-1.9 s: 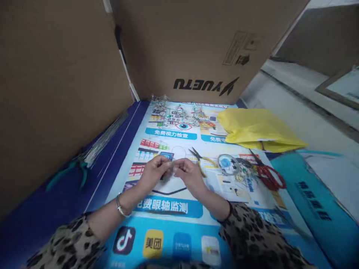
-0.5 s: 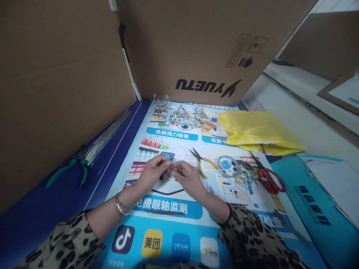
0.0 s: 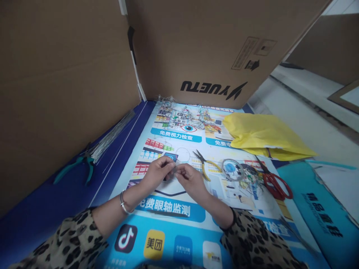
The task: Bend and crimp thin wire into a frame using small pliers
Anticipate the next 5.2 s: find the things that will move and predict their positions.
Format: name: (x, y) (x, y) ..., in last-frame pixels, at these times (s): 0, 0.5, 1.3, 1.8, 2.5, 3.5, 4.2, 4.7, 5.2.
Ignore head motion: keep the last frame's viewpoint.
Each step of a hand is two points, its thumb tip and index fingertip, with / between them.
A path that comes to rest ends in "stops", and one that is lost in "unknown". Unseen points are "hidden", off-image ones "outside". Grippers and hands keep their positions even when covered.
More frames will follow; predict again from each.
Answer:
yellow-handled needle-nose pliers: (205, 162) (205, 162) (204, 161) (209, 159) (190, 173) stops
small thin wire frame: (175, 169) (175, 165) (169, 160) (168, 160) (170, 164) (172, 167) stops
left hand: (175, 163)/(174, 167) (172, 160)/(172, 163) (170, 158)/(170, 162) (169, 155)/(168, 160) (168, 154)/(168, 160) (172, 157)/(171, 162) (173, 158)/(171, 163) stops
right hand: (177, 174)/(176, 171) (182, 171)/(179, 166) (202, 169)/(204, 159) (209, 164)/(205, 156) (187, 177)/(187, 170) (191, 172)/(188, 168) (192, 173)/(188, 169) (190, 175)/(188, 171) (188, 175)/(189, 173)

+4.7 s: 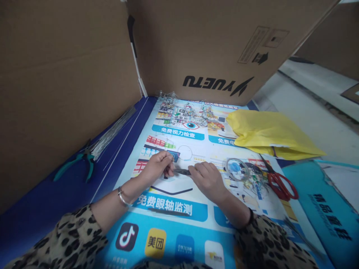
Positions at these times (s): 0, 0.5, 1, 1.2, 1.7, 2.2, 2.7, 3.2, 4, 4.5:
yellow-handled needle-nose pliers: (191, 173) (191, 173) (191, 174) (191, 174) (192, 175) (192, 177) (193, 178) (194, 181) (193, 170) (190, 175)
small thin wire frame: (174, 167) (174, 167) (174, 167) (174, 167) (174, 167) (175, 169) (176, 170) (178, 173) (176, 162) (173, 166)
left hand: (175, 156)/(172, 163) (175, 156)/(173, 164) (175, 156)/(173, 163) (175, 157)/(173, 162) (174, 158)/(173, 163) (176, 160)/(175, 165) (177, 162)/(175, 168) (179, 166)/(177, 172) (173, 156)/(173, 161) (174, 157)/(174, 163)
right hand: (192, 173)/(190, 169) (190, 173)/(191, 171) (189, 176)/(190, 172) (188, 176)/(191, 172) (189, 177)/(191, 176) (189, 179)/(190, 182) (189, 181)/(189, 183) (191, 186)/(194, 191) (193, 172)/(192, 167) (193, 175)/(187, 171)

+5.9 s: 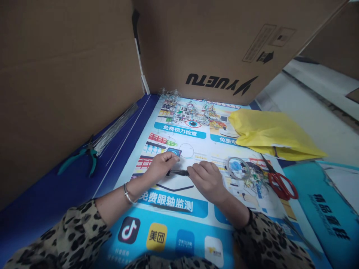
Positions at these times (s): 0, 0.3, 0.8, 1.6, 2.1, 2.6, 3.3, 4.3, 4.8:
yellow-handled needle-nose pliers: (189, 173) (189, 173) (189, 174) (191, 177) (192, 179) (193, 180) (195, 169) stops
small thin wire frame: (176, 166) (176, 166) (177, 166) (180, 171) (182, 173) (184, 175) (179, 161) stops
left hand: (178, 158)/(177, 164) (178, 158)/(178, 163) (178, 159)/(179, 164) (181, 165)/(182, 168) (183, 170)/(185, 171) (183, 174)/(186, 173) (177, 158)/(179, 161) (177, 157)/(179, 160) (178, 160)/(179, 163)
right hand: (192, 173)/(188, 170) (191, 173)/(189, 170) (190, 174)/(190, 173) (187, 179)/(191, 178) (190, 182)/(190, 179) (191, 184)/(188, 181) (192, 171)/(192, 167) stops

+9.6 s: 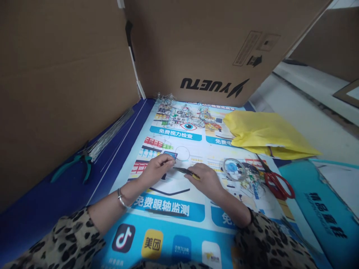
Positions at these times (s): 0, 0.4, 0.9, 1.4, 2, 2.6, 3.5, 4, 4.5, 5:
yellow-handled needle-nose pliers: (190, 173) (190, 173) (190, 174) (190, 173) (191, 171) (190, 167) (191, 163) (189, 166) stops
left hand: (174, 162)/(174, 165) (173, 162)/(176, 165) (174, 164)/(176, 169) (174, 163)/(177, 164) (171, 158)/(172, 163) (172, 158)/(172, 164) (171, 156)/(169, 162) (172, 159)/(171, 164) (176, 162)/(179, 167) (178, 166)/(179, 171)
right hand: (186, 175)/(186, 172) (187, 175)/(187, 173) (186, 176)/(186, 175) (186, 176)/(186, 174) (187, 174)/(187, 171) (186, 170)/(187, 166) (185, 165)/(186, 163) (183, 167)/(183, 167) stops

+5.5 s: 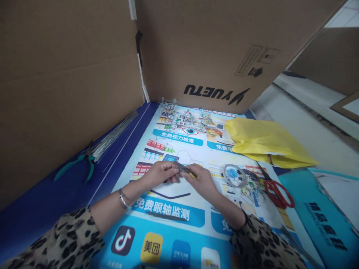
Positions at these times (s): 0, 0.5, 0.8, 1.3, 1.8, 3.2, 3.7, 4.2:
yellow-handled needle-nose pliers: (188, 171) (188, 171) (189, 171) (190, 171) (189, 171) (192, 171) (192, 169) (194, 167)
thin bent wire piece: hidden hidden hidden hidden hidden hidden (169, 148) (171, 160)
left hand: (180, 170)/(179, 176) (179, 166)/(179, 176) (179, 166)/(179, 177) (177, 164)/(176, 174) (178, 166)/(177, 176) (159, 140)/(157, 142) (161, 142)/(157, 145) (166, 159)/(161, 162)

